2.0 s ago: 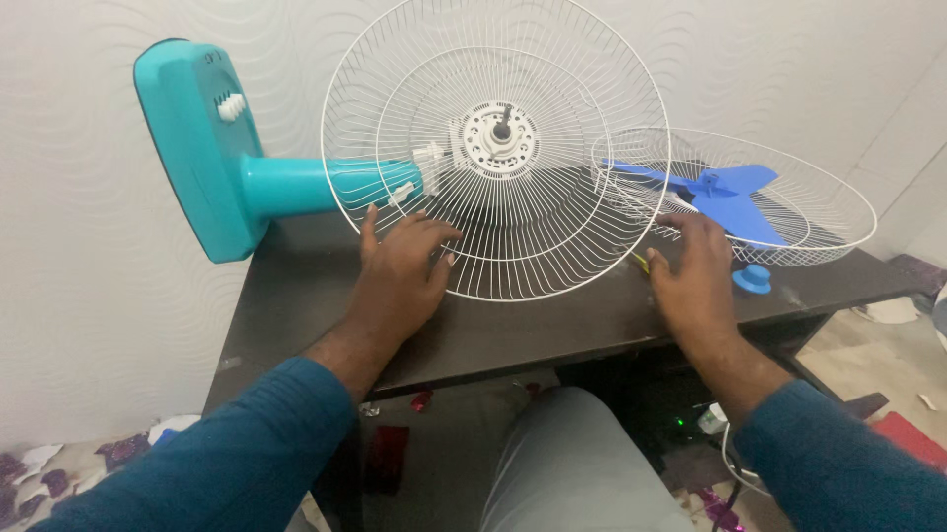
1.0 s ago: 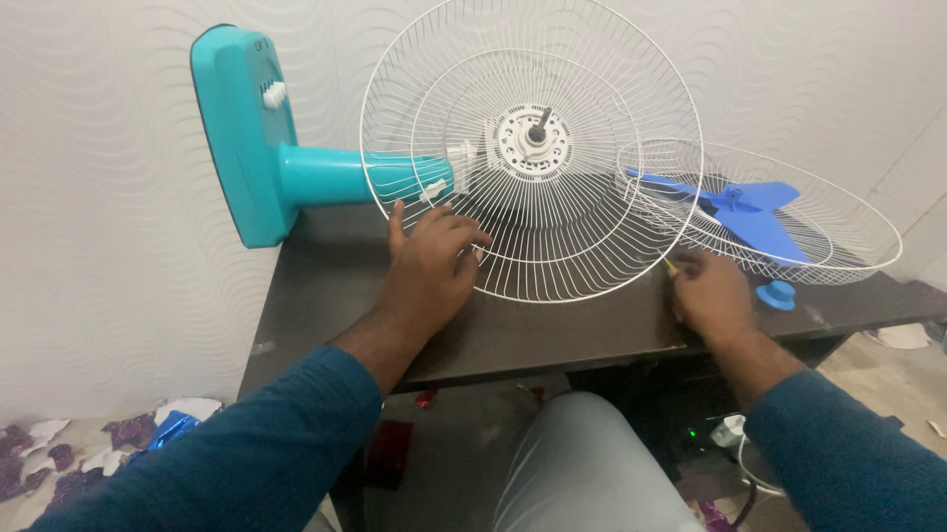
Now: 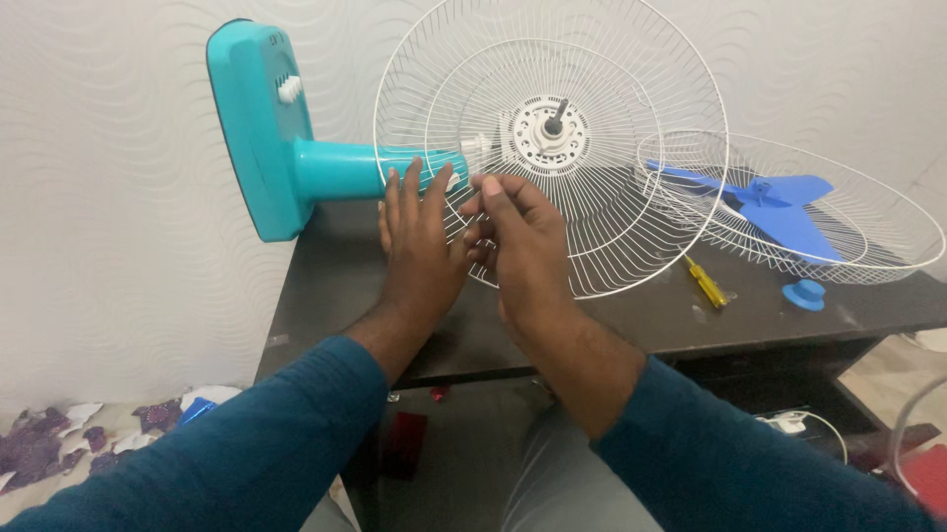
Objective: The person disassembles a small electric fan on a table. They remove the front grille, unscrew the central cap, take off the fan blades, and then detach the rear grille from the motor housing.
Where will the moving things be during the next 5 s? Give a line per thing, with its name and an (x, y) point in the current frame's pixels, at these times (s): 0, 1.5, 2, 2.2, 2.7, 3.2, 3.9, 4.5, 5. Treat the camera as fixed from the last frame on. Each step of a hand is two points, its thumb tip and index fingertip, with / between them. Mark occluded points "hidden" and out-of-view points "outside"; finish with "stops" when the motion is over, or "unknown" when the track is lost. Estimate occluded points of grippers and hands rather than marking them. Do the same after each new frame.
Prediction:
left hand: (472, 236)/(446, 168) (507, 224)/(491, 163) outside outside (443, 184)/(386, 111) (415, 205)/(372, 136) (414, 202)/(374, 136) (412, 200)/(374, 133) (427, 206)/(379, 135)
right hand: (489, 183)/(473, 182) (548, 147)/(576, 124) (554, 159)/(585, 120) (552, 154)/(586, 121) (542, 154)/(570, 130) (544, 151)/(570, 126) (545, 155)/(558, 117) (545, 153)/(558, 116) (552, 154)/(559, 117)

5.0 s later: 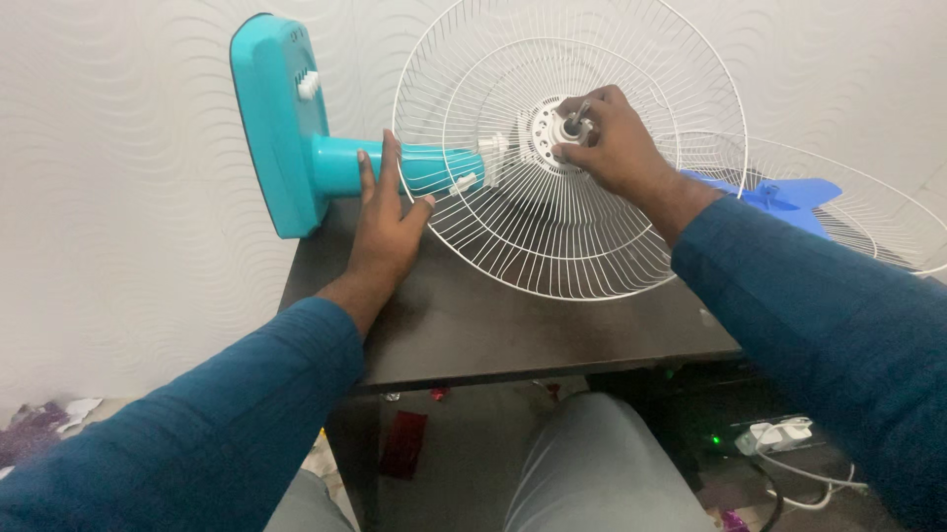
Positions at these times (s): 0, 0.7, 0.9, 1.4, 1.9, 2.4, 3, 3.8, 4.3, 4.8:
right hand: (555, 153)/(563, 116) (563, 159)/(578, 112) (566, 164)/(581, 120) (566, 159)/(581, 119) (568, 160)/(574, 121) (553, 141)/(591, 118) (542, 134)/(583, 116) (563, 162)/(548, 128) (543, 136)/(586, 127) (549, 133)/(576, 112)

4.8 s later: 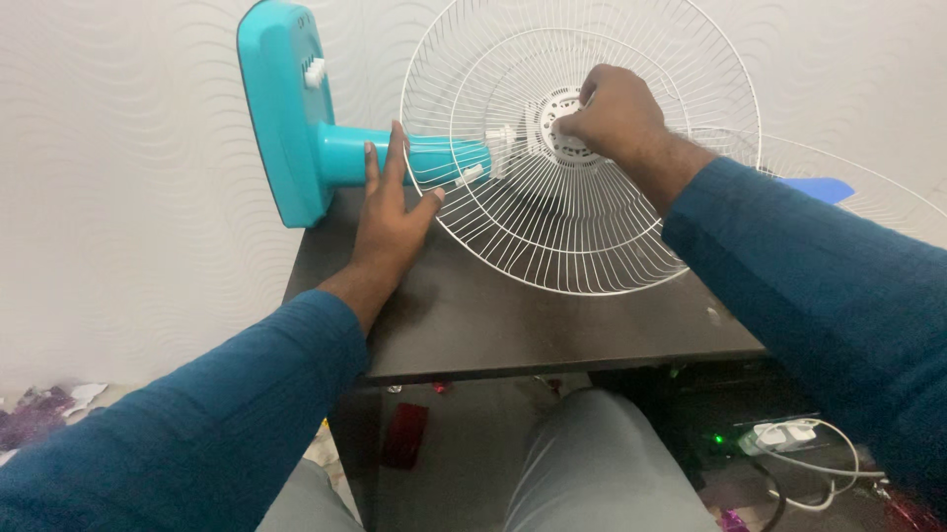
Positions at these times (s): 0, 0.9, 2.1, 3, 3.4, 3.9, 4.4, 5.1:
left hand: (440, 196)/(391, 122) (426, 185)/(368, 99) (330, 178)/(277, 158) (330, 185)/(282, 160) (331, 184)/(283, 161) (328, 185)/(281, 160) (330, 183)/(283, 158) (333, 186)/(274, 152)
right hand: (560, 128)/(587, 106) (576, 143)/(559, 118) (562, 143)/(591, 107) (569, 151)/(569, 116) (569, 150)/(570, 115) (550, 127)/(600, 116) (558, 125)/(600, 108) (568, 152)/(576, 107)

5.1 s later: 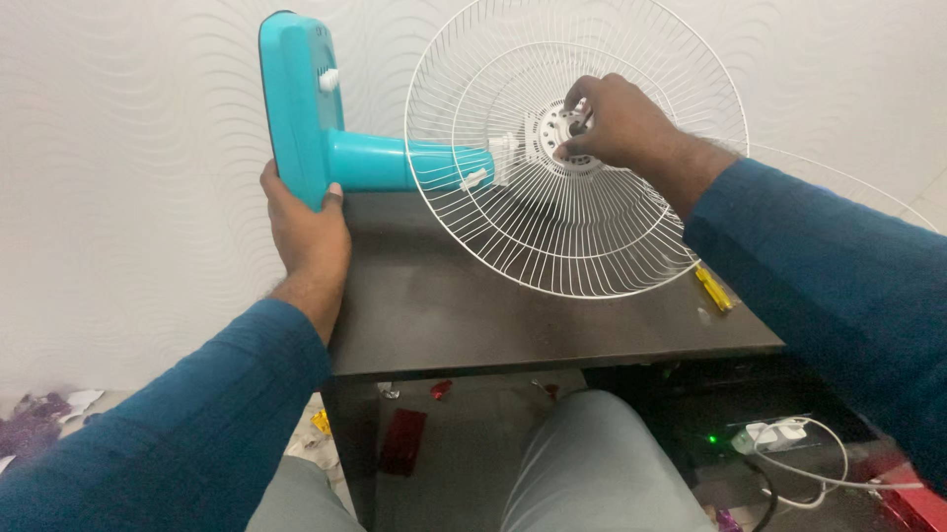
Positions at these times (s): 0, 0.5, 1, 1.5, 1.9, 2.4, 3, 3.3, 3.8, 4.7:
left hand: (334, 191)/(276, 157) (352, 199)/(251, 145) (351, 196)/(258, 146) (376, 184)/(273, 122) (414, 203)/(321, 114) (414, 206)/(309, 116) (425, 210)/(333, 117) (426, 213)/(331, 116) (411, 203)/(351, 114) (445, 217)/(401, 157)
right hand: (565, 158)/(573, 115) (570, 164)/(567, 125) (567, 153)/(556, 123) (561, 138)/(589, 120) (561, 148)/(583, 120) (569, 161)/(558, 117) (564, 150)/(569, 119) (567, 150)/(553, 124) (558, 137)/(585, 105) (553, 141)/(582, 115)

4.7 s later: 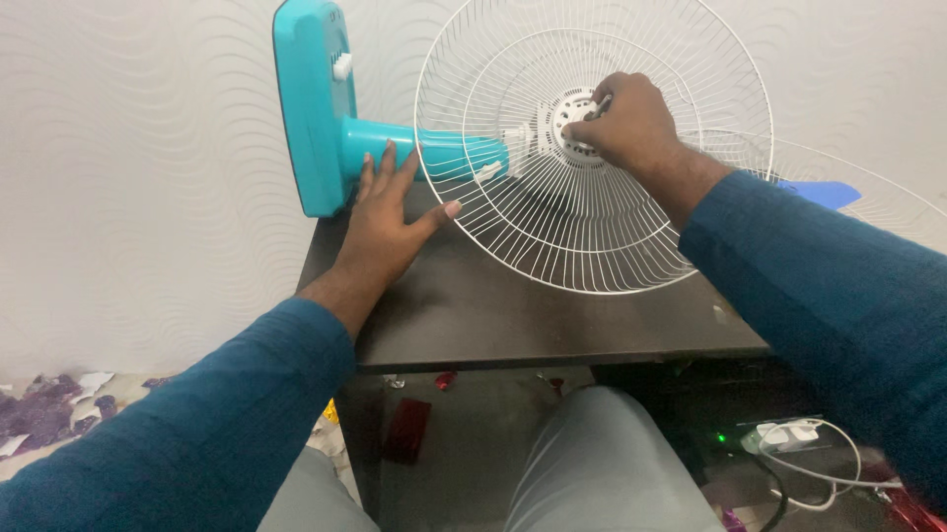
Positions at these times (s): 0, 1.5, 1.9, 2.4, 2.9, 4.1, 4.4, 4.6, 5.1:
right hand: (570, 136)/(601, 109) (572, 142)/(572, 131) (568, 125)/(604, 106) (574, 142)/(591, 111) (578, 148)/(573, 126) (587, 149)/(574, 125) (569, 142)/(579, 123) (567, 139)/(609, 115) (576, 140)/(597, 110)

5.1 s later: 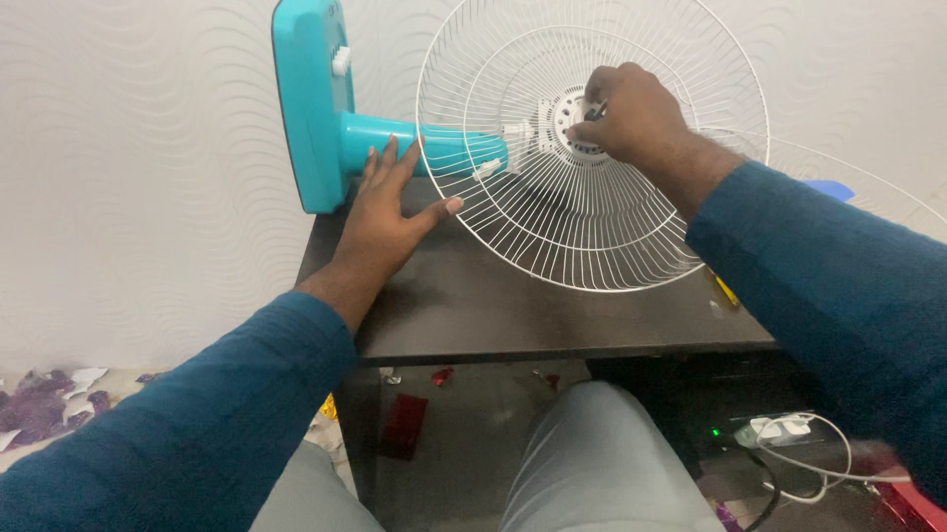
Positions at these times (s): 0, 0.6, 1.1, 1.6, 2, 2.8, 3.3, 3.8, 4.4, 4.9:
right hand: (573, 136)/(594, 106) (565, 127)/(576, 97) (569, 115)/(610, 115) (583, 140)/(572, 109) (580, 145)/(570, 129) (580, 137)/(588, 109) (579, 139)/(571, 117) (570, 121)/(609, 118) (576, 147)/(575, 114) (575, 143)/(596, 118)

